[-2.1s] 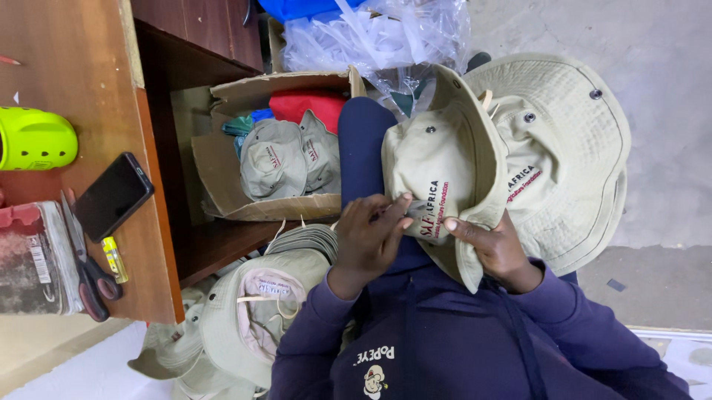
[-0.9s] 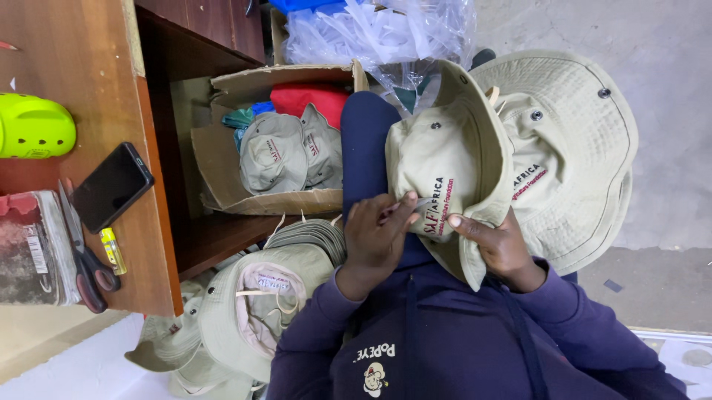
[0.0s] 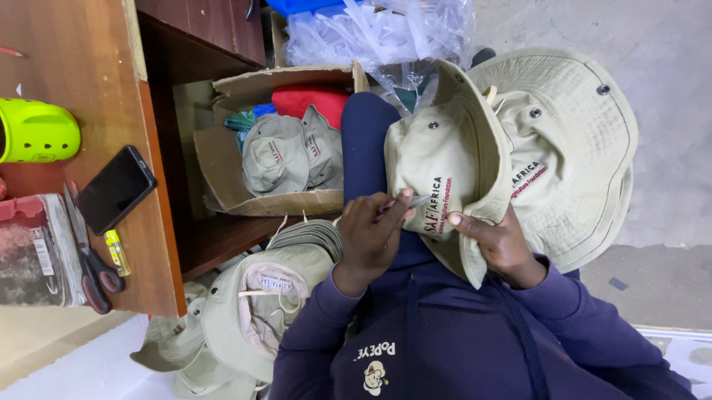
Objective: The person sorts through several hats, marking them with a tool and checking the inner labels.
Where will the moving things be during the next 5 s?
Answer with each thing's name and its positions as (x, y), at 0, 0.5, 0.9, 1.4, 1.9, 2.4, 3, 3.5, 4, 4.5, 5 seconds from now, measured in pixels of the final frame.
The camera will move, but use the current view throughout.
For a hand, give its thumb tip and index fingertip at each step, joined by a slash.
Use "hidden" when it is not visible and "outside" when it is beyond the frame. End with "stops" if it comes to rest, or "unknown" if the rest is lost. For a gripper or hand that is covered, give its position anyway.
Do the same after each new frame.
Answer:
right hand: (442, 216)/(446, 184) (445, 215)/(446, 187) (443, 219)/(445, 192) (442, 223)/(442, 197) (440, 219)/(438, 194) (443, 219)/(441, 193) (442, 220)/(439, 200) stops

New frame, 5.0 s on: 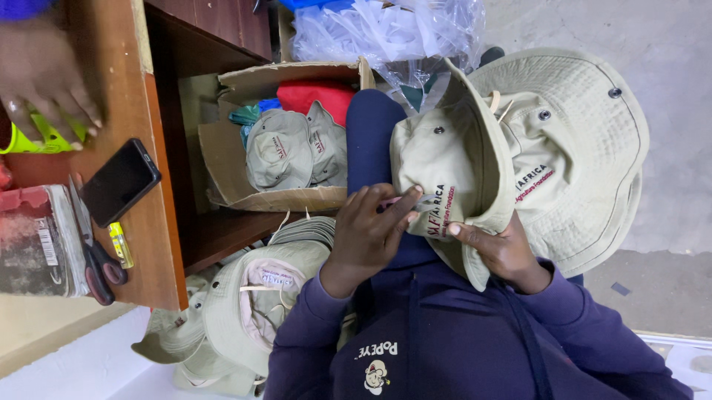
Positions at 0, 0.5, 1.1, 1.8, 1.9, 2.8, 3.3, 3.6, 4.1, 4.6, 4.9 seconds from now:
khaki bucket hat with embroidered logo: (455, 171) (456, 170) (456, 171) (456, 170) (456, 170) (458, 169) (459, 170) (454, 172) (453, 175) (472, 156) (481, 164)
pink thread snips: (403, 201) (402, 203) (403, 200) (403, 200) (403, 200) (413, 206) (411, 204) (410, 206) (403, 205) (449, 206) (485, 212)
left hand: (415, 216)/(420, 189) (422, 218)/(426, 189) (424, 212)/(429, 187) (426, 214)/(429, 187) (425, 213)/(429, 184) (425, 209)/(430, 181) (434, 215)/(434, 189) (422, 200)/(426, 181) (422, 211)/(423, 191) (458, 227)/(458, 196) (326, 219)/(326, 210)
right hand: (446, 226)/(443, 199) (447, 224)/(444, 199) (446, 226)/(443, 201) (443, 228)/(440, 203) (447, 227)/(444, 202) (449, 227)/(446, 201) (450, 228)/(449, 197) (448, 229)/(446, 201) (449, 235)/(445, 208) (479, 205)/(484, 223) (506, 199)/(518, 219)

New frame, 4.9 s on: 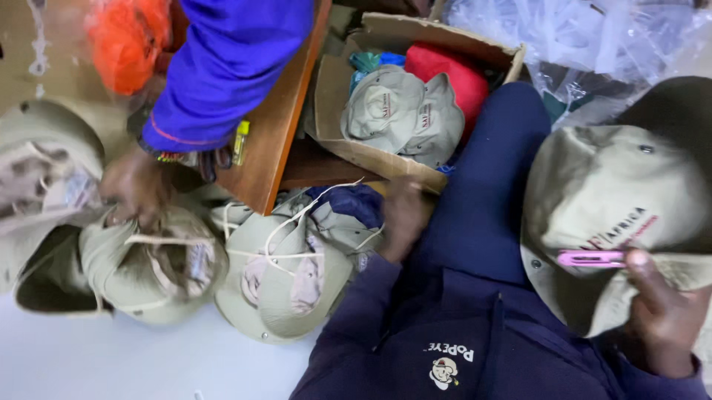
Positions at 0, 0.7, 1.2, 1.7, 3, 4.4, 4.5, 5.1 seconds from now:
khaki bucket hat with embroidered logo: (623, 206) (643, 200) (634, 201) (639, 207) (612, 209) stops
pink thread snips: (599, 258) (605, 253) (593, 255) (591, 259) (546, 235) (551, 242) (551, 243) (553, 235)
navy puffer jacket: (349, 204) (373, 209) (352, 219) (371, 154) hidden hidden hidden hidden
left hand: (413, 189)/(416, 180) (357, 222)/(358, 216) (324, 230)/(313, 215) (347, 103)/(325, 64) (540, 239)/(578, 212) (554, 249)/(579, 228) (553, 250)/(581, 231) (557, 243)/(586, 224)
right hand: (634, 255)/(637, 281) (639, 243)/(642, 229) (629, 246)/(645, 220) (625, 253)/(651, 225) (592, 261)/(619, 220) (574, 273)/(594, 240) (568, 274)/(585, 242) (573, 272)/(587, 243)

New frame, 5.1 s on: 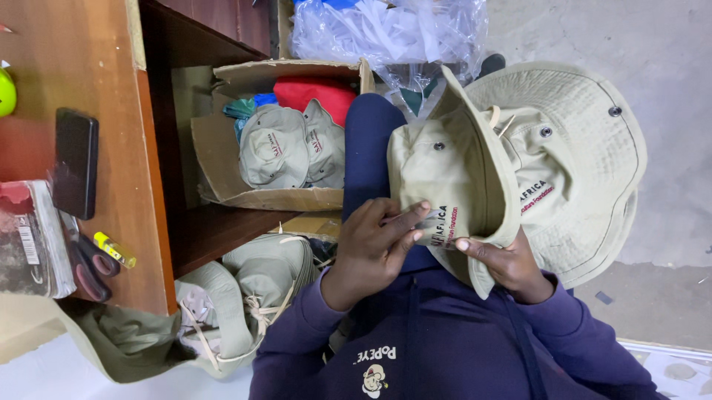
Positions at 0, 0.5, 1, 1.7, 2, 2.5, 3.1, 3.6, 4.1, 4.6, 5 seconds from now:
khaki bucket hat with embroidered logo: (456, 183) (455, 185) (455, 185) (455, 184) (455, 184) (454, 185) (460, 177) (460, 177) (460, 175) (456, 178) (463, 171)
pink thread snips: (412, 224) (413, 218) (409, 222) (412, 221) (410, 215) (412, 217) (422, 236) (424, 234) (423, 228) (417, 231) (415, 232)
left hand: (419, 230)/(430, 206) (417, 227)/(431, 208) (417, 228)/(430, 205) (417, 224)/(431, 204) (418, 223)/(431, 209) (418, 224)/(432, 208) (434, 242)/(442, 220) (432, 238)/(443, 217) (428, 235)/(437, 213) (422, 230)/(431, 207) (429, 241)/(436, 221)
right hand: (452, 243)/(451, 215) (455, 243)/(451, 213) (456, 243)/(451, 212) (455, 242)/(451, 213) (457, 244)/(452, 216) (456, 246)/(453, 213) (452, 238)/(456, 207) (453, 232)/(460, 204) (455, 230)/(459, 201) (460, 223)/(459, 197) (459, 207)/(463, 190)

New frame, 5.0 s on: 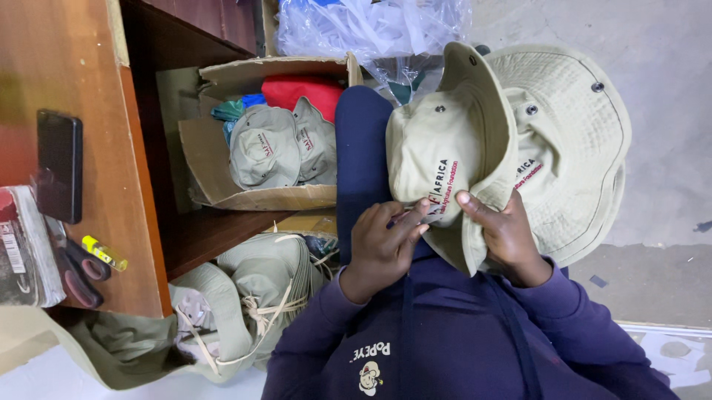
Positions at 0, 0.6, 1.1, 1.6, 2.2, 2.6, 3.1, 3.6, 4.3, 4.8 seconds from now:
khaki bucket hat with embroidered logo: (454, 153) (438, 166) (470, 150) (480, 154) (453, 158) (441, 162) stops
pink thread snips: (409, 216) (237, 214) (102, 213) (89, 220) stops
yellow lighter: (103, 252) (103, 252) (103, 252) (87, 230) (405, 249) (407, 215) (400, 210) stops
left hand: (423, 226)/(429, 206) (420, 307)/(442, 305) (136, 210)/(112, 193) (86, 293)/(90, 287) (394, 262)/(413, 243) (397, 200)/(414, 222) (389, 196)/(407, 218) (388, 197)/(405, 220) (389, 192)/(408, 222) (390, 190)/(406, 218)
right hand: (451, 189)/(455, 173) (470, 224)/(450, 217) (516, 210)/(500, 196) (513, 229)/(487, 210) (452, 229)/(454, 193) (435, 224)/(436, 198) (435, 222)/(437, 191) (437, 222)/(440, 191) (437, 222)/(441, 192) (432, 224)/(434, 196)

